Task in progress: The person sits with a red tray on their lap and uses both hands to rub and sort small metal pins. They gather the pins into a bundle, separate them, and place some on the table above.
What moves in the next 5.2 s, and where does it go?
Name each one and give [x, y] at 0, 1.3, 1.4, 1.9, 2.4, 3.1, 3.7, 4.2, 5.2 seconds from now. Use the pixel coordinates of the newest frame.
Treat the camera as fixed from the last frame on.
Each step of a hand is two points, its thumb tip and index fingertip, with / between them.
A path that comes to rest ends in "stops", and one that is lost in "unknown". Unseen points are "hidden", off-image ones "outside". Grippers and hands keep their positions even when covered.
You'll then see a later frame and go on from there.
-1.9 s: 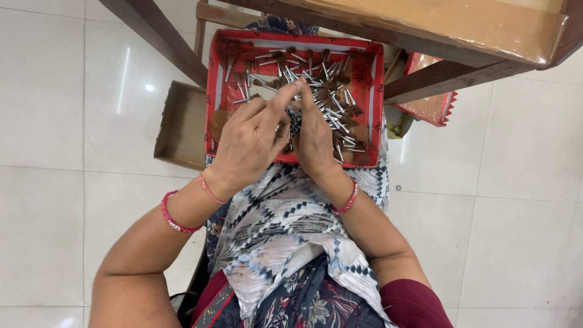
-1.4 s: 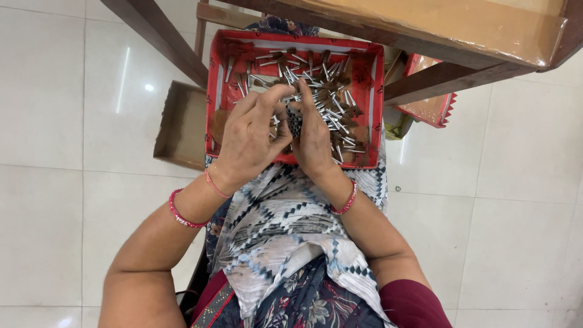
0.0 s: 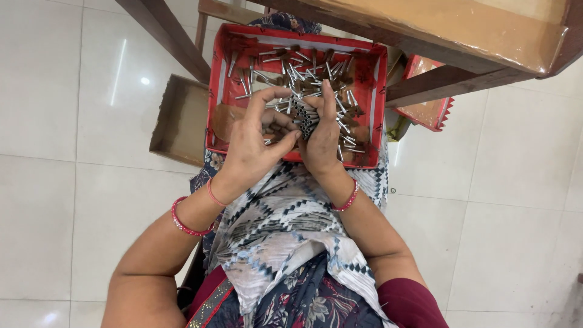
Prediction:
bundle of metal-ferrule brush heads: [304, 117] [304, 116] [309, 115] [312, 121] [297, 133] [298, 141] [311, 107] hidden hidden
left hand: [295, 133]/[285, 92] [289, 133]/[274, 85] [279, 125]/[266, 83] [264, 116]/[265, 101] [277, 130]/[283, 112] [285, 139]/[314, 113] [247, 99]/[247, 94] [254, 144]/[254, 135] [276, 138]/[277, 130]
right hand: [294, 126]/[329, 86] [295, 116]/[336, 86] [303, 116]/[340, 82] [295, 122]/[297, 107] [291, 132]/[285, 115] [291, 142]/[291, 123] [295, 119]/[307, 90] [332, 165]/[337, 164] [328, 145]/[327, 136]

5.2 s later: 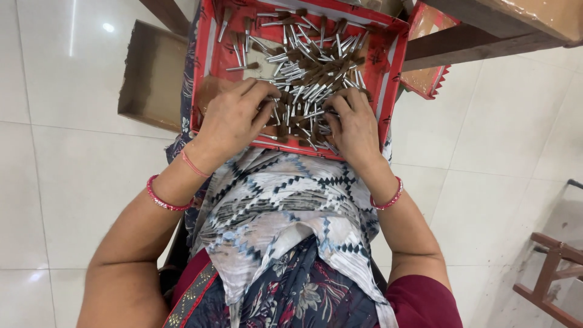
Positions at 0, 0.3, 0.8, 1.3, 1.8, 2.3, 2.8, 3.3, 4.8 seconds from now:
bundle of metal-ferrule brush heads: hidden hidden hidden outside outside outside outside outside [304, 102]
left hand: [272, 104]/[274, 95] [299, 116]/[303, 103] [300, 126]/[308, 101] [305, 51]/[308, 34] [301, 41]/[304, 27] [311, 50]/[314, 37] [288, 56]/[291, 40] [275, 82]/[278, 68] [319, 124]/[354, 83]
right hand: [328, 115]/[328, 105] [326, 120]/[328, 112] [309, 131]/[308, 121] outside outside outside outside outside [299, 76]/[293, 57]

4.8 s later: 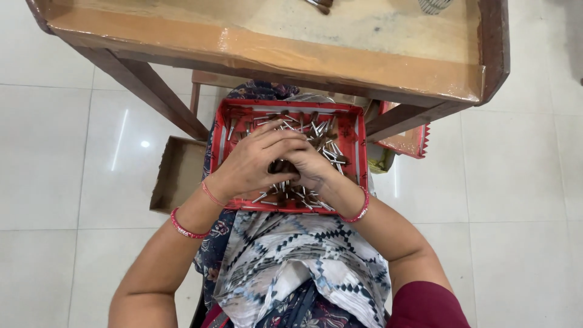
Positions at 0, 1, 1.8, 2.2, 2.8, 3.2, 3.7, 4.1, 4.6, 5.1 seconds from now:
bundle of metal-ferrule brush heads: [282, 167] [270, 135] [288, 142] [276, 142] [296, 138] [282, 139] [283, 140] [301, 140] [303, 143] [304, 146]
left hand: [291, 178]/[305, 144] [233, 108]/[255, 98] [292, 127]/[294, 109] [275, 104]/[277, 90] [283, 105]/[281, 90] [281, 103]/[280, 92] [281, 104]/[279, 86] [294, 117]/[290, 96] [299, 120]/[296, 100] [296, 124]/[294, 104]
right hand: [276, 149]/[271, 138] [294, 116]/[265, 105] [296, 117]/[283, 100] [289, 113]/[271, 111] [294, 106]/[278, 102] [293, 108]/[276, 111] [293, 114]/[282, 108] [297, 112]/[283, 97] [301, 112]/[282, 99] [301, 113]/[284, 103]

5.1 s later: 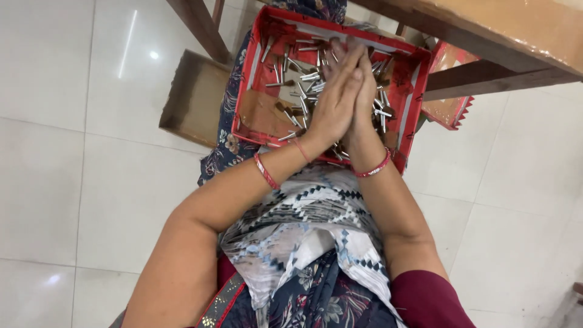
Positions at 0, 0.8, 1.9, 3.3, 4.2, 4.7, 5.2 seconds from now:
bundle of metal-ferrule brush heads: [352, 100] [341, 90] [329, 76] [352, 85] [319, 75] [317, 78] [322, 81]
left hand: [352, 72]/[355, 43] [352, 50]/[356, 24] [331, 31]/[329, 29] [356, 53]/[357, 21] [335, 27]/[337, 18] [334, 34]/[333, 16] [338, 36]/[334, 15]
right hand: [360, 57]/[340, 39] [359, 51]/[346, 28] [344, 47]/[332, 33] [358, 44]/[343, 19] [340, 43]/[323, 30] [341, 39]/[319, 27] [342, 39]/[318, 22]

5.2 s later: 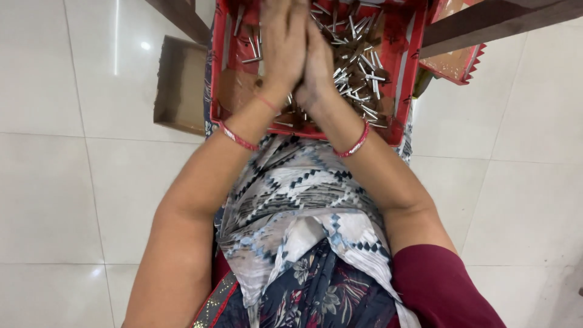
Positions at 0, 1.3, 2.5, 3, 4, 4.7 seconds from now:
bundle of metal-ferrule brush heads: [302, 62] [302, 56] [323, 55] [315, 56] [310, 57] [299, 58]
left hand: [310, 10]/outside outside [315, 14]/outside [305, 11]/outside outside [306, 2]/outside
right hand: [316, 13]/outside [318, 15]/outside [322, 4]/outside [311, 4]/outside [315, 15]/[292, 14] [315, 12]/[294, 1]

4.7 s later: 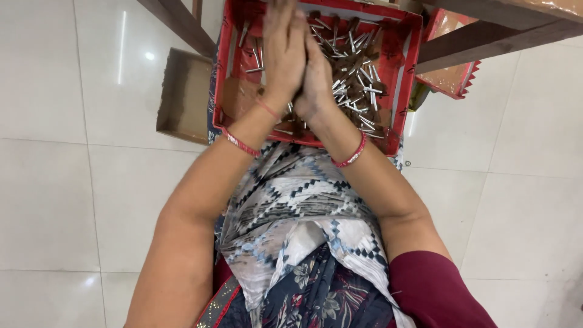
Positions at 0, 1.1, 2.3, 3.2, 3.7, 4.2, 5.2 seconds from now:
bundle of metal-ferrule brush heads: [302, 71] [296, 68] [363, 82] [359, 84] [365, 89] stops
left hand: [310, 20]/outside [290, 15]/outside [373, 61]/[374, 30] [360, 38]/[357, 10] [376, 49]/[379, 16] [376, 52]/[379, 20] [375, 62]/[378, 31]
right hand: [318, 29]/[298, 18] [302, 34]/[290, 22] [379, 55]/[362, 23] [373, 58]/[361, 38] [385, 63]/[372, 41] [378, 62]/[362, 39] [376, 56]/[366, 29]

